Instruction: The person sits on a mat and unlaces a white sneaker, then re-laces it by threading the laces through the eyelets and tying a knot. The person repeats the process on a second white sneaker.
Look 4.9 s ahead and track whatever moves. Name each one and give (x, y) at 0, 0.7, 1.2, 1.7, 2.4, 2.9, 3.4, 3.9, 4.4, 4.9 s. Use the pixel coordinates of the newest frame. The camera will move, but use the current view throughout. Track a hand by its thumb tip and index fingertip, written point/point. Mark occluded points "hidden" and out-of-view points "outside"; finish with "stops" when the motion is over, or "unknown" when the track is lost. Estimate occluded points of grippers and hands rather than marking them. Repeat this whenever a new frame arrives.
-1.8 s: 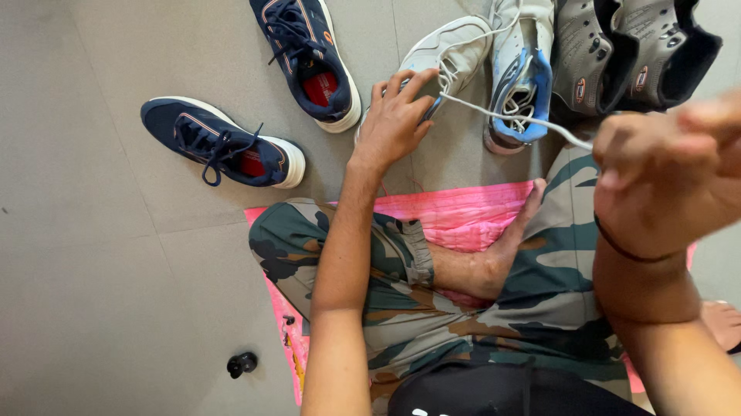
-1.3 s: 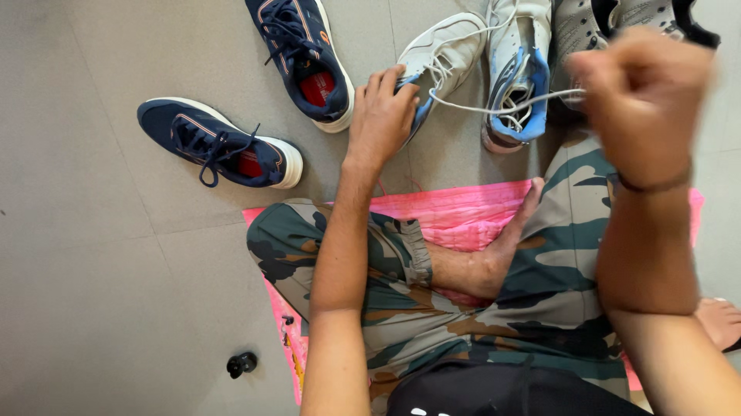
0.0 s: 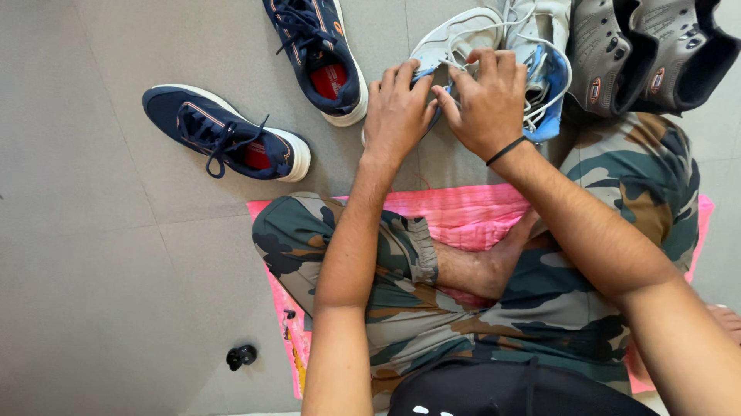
white shoelace: (486, 32) (452, 67) (517, 74) (519, 76) (457, 102) (455, 104) (453, 106) (450, 102) (443, 67) (446, 69)
left hand: (433, 105)/(429, 75) (435, 106)/(427, 80) (433, 98)/(417, 107) (430, 94)/(429, 83) (420, 86)/(426, 78) (420, 87)/(427, 76) (420, 84)/(426, 75) (421, 80)/(424, 69) (424, 80)/(424, 70) (418, 77)/(416, 66)
right hand: (440, 94)/(454, 73) (446, 95)/(451, 94) outside/(708, 13) outside (442, 71)/(437, 68) (444, 72)/(435, 73) (437, 68)/(432, 63) (444, 82)/(436, 60) (430, 80)/(439, 75) (418, 110)/(431, 115)

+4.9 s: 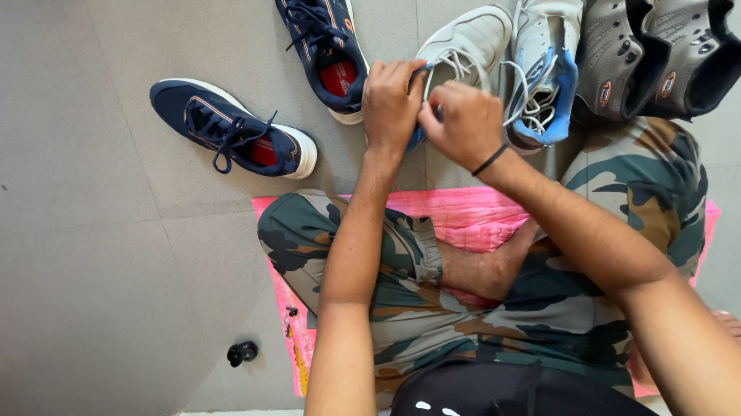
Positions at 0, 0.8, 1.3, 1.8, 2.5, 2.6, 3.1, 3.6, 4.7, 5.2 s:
white shoelace: (452, 67) (416, 127) (411, 139) (437, 106) (508, 55) (507, 66) (483, 71) (463, 78) (514, 68) (514, 68)
left hand: (423, 74)/(421, 63) (418, 74)/(419, 61) (416, 75)/(417, 63) (415, 86)/(401, 74) (410, 86)/(400, 80) (411, 87)/(401, 80) (416, 86)/(400, 82) (427, 97)/(409, 98) (410, 90)/(410, 73) (412, 82)/(408, 72)
right hand: (422, 108)/(436, 113) (401, 273)/(407, 264) (398, 299)/(407, 288) (450, 178)/(452, 165) outside outside (451, 120)/(465, 110) (497, 79)/(479, 95) outside/(710, 15) outside/(713, 14)

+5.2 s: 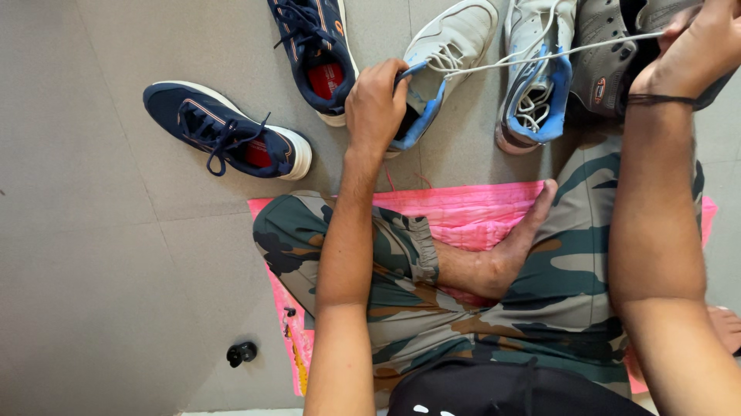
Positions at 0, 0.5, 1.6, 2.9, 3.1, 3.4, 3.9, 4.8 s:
white sneaker with blue lining: (439, 64) (440, 64) (431, 61) (427, 61) (427, 62) (428, 60) (429, 56) (434, 48)
white shoelace: (509, 64) (508, 65) (440, 66) (508, 35) (509, 36) (512, 32) (489, 23) (442, 66)
left hand: (406, 79)/(403, 69) (410, 94)/(419, 73) (403, 89)/(411, 77) (404, 81)/(410, 68) (403, 75)/(410, 64) (404, 69)/(404, 58) (408, 68)/(411, 55) (401, 51)/(411, 31)
right hand: outside/(707, 7) outside (442, 60)/(440, 53) (433, 68)/(426, 63) (431, 74)/(425, 59) (426, 75)/(438, 68) (419, 76)/(430, 68) (418, 266)/(421, 259)

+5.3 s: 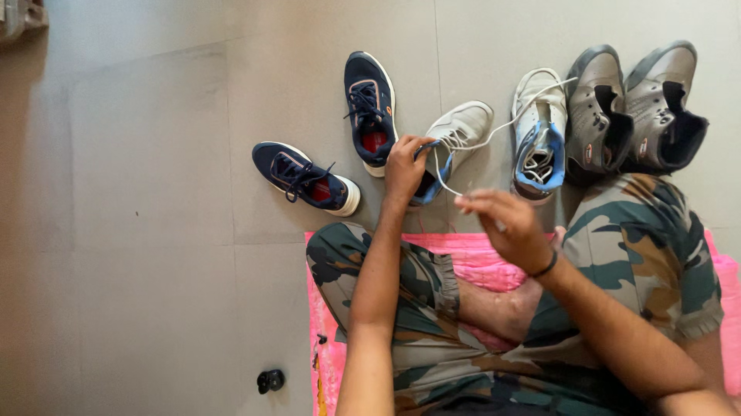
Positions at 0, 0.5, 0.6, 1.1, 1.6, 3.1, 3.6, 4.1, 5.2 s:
white shoelace: (454, 150) (493, 151) (493, 154) (489, 166) (489, 165) (457, 149) stops
left hand: (428, 148)/(432, 139) (454, 179)/(435, 160) (448, 185)/(442, 170) (449, 195)/(458, 178) (450, 189)/(453, 179) (448, 191)/(451, 181) stops
right hand: (478, 212)/(460, 201) (582, 127)/(597, 123) (582, 128)/(601, 121) (537, 130)/(544, 126) (532, 136)/(532, 129) (457, 166)/(455, 158) (459, 170)/(451, 163) (454, 173)/(451, 169) (455, 176)/(449, 172)

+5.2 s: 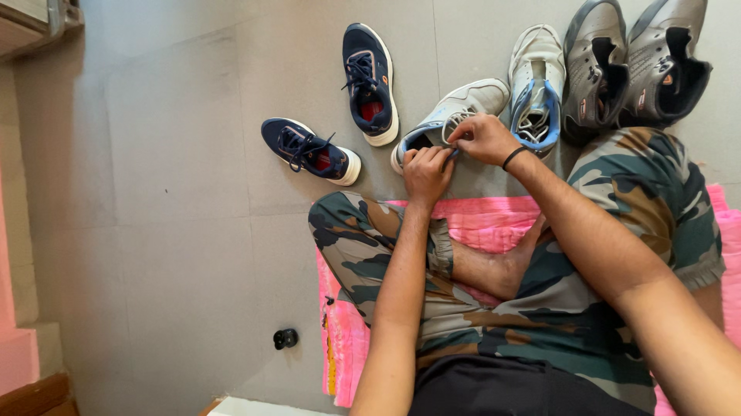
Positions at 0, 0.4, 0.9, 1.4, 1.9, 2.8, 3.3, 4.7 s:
white shoelace: (456, 119) (455, 120) (455, 119) (454, 119) (458, 121) (456, 129) (450, 137) (463, 125)
right hand: (457, 143)/(451, 139) (456, 146)/(454, 144) (455, 143)/(455, 137) (454, 142)/(452, 138) (459, 150)/(464, 146) (458, 172)/(470, 173) (447, 241)/(459, 243) (479, 139)/(481, 116)

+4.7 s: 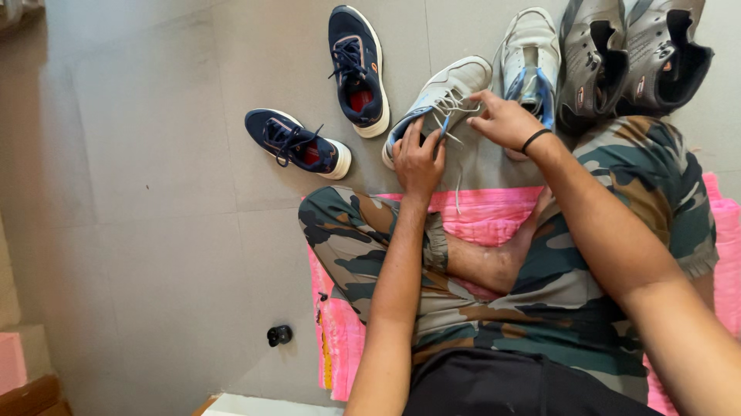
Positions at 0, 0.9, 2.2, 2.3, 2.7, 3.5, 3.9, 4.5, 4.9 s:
white shoelace: (454, 109) (462, 95) (453, 106) stops
right hand: (471, 123)/(473, 99) (533, 47)/(529, 35) (435, 124)/(436, 119) stops

